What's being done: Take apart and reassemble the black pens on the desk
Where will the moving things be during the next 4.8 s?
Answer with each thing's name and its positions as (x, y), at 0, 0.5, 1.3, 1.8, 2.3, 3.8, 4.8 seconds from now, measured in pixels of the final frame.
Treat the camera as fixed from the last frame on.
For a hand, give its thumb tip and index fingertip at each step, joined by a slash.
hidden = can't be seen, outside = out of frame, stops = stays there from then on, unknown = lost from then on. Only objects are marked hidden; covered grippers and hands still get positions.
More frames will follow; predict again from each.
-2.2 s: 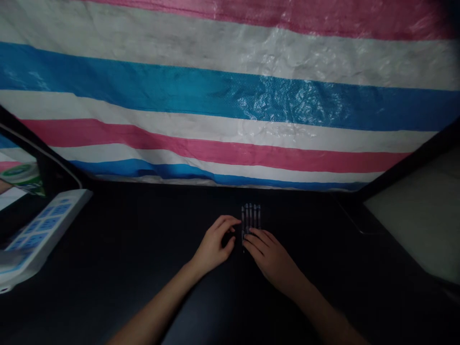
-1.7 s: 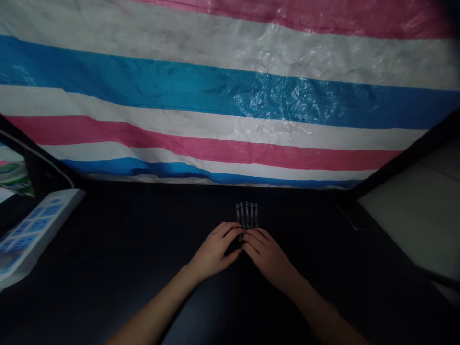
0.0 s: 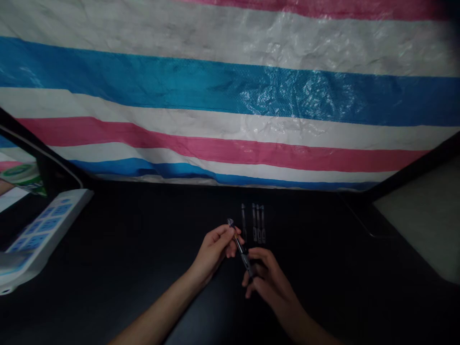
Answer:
black pen with clear barrel: (243, 255) (244, 256) (243, 259) (242, 259) (239, 265) (242, 263) (242, 260)
left hand: (237, 229)/(241, 234) (244, 236)/(243, 244) (243, 234)/(243, 239) (242, 234)/(242, 238) (235, 226)/(236, 232) (241, 237)/(241, 243) (242, 236)/(242, 244)
right hand: (254, 278)/(248, 256) (243, 279)/(253, 291) (248, 270)/(242, 278) (246, 277)/(243, 275) (240, 310)/(246, 300) (244, 285)/(250, 290) (242, 281)/(252, 287)

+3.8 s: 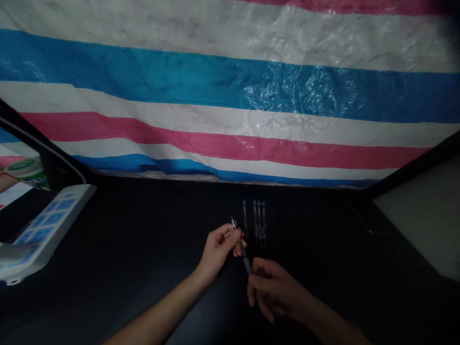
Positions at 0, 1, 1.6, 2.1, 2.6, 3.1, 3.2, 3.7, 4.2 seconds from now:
black pen with clear barrel: (244, 255) (244, 252) (241, 250) (240, 250) (239, 249) (239, 247) (238, 245) (235, 240) (235, 222)
left hand: (243, 230)/(243, 237) (244, 229)/(243, 237) (244, 229)/(241, 212) (243, 227)/(238, 215) (242, 226)/(236, 214) (240, 225)/(235, 212) (239, 224)/(234, 210) (235, 217)/(230, 207) (234, 218)/(228, 199)
right hand: (246, 276)/(251, 281) (244, 272)/(253, 278) (253, 256)/(247, 261) (252, 260)/(248, 265) (251, 261)/(247, 267) (251, 263)/(246, 268) stops

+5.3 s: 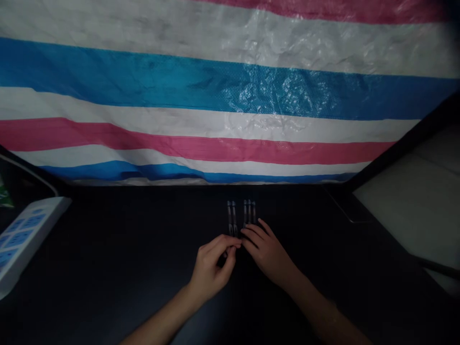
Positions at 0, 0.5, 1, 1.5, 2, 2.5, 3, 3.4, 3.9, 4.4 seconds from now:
black pen with clear barrel: (245, 219) (251, 225) (242, 241) (233, 262) (235, 258) (235, 258) (233, 260) (232, 260) (234, 260) (228, 257)
left hand: (234, 249)/(244, 245) (232, 244)/(239, 239) (226, 227)/(230, 230) (224, 229)/(230, 239) (225, 228)/(230, 237) (224, 226)/(228, 235) unknown
right hand: (247, 243)/(240, 241) (264, 242)/(258, 243) (261, 254)/(266, 258) (238, 273)/(233, 294) (243, 259)/(235, 282) (243, 260)/(236, 279) (240, 270)/(234, 281) (236, 286)/(240, 287) (238, 295)/(243, 281) (238, 302)/(244, 283)

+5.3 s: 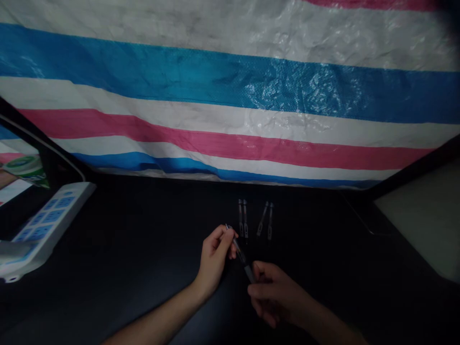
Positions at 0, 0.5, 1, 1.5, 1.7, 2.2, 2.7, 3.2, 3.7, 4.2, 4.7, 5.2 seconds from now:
right hand: (246, 289)/(254, 281) (248, 268)/(242, 279) (245, 270)/(248, 283) (248, 266)/(244, 283) (245, 272)/(251, 286) (251, 263)/(242, 291) (245, 279)/(256, 282) (256, 260)/(250, 286) (246, 277)/(254, 282) (256, 263)/(253, 289) (251, 264)/(257, 285) (255, 263)/(252, 293)

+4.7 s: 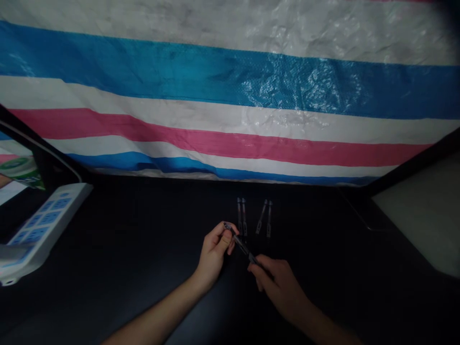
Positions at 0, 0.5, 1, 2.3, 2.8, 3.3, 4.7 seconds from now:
black pen with clear barrel: (247, 252) (248, 255) (239, 246) (235, 246) (234, 239) (235, 225) (235, 225)
black pen with clear barrel: (261, 220) (261, 220) (261, 220) (261, 220) (261, 220) (261, 220) (279, 234)
left hand: (233, 227)/(238, 235) (235, 228)/(241, 236) (242, 231)/(233, 209) (236, 227)/(229, 211) (237, 223)/(228, 203) (229, 219)/(226, 201) (263, 269)/(267, 287)
right hand: (250, 263)/(256, 284) (254, 262)/(251, 292) (252, 256)/(245, 268) (249, 263)/(245, 271) (248, 263)/(245, 272) (248, 264)/(244, 273) (299, 239)/(303, 238)

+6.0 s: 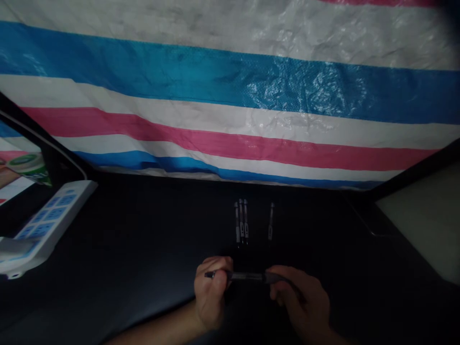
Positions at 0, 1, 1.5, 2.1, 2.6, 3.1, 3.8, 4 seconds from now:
black pen with clear barrel: (249, 276) (248, 269) (249, 269) (250, 263) (252, 260) (247, 258) (246, 261) (246, 266)
left hand: (220, 271)/(228, 292) (217, 260)/(226, 281) (218, 259)/(226, 282) (215, 253)/(220, 279) stops
right hand: (277, 279)/(266, 275) (282, 270)/(277, 281) (282, 264)/(280, 293) (289, 265)/(285, 266) (311, 264)/(310, 265) (280, 267)/(276, 260) (273, 279)/(265, 263) (272, 276)/(268, 281)

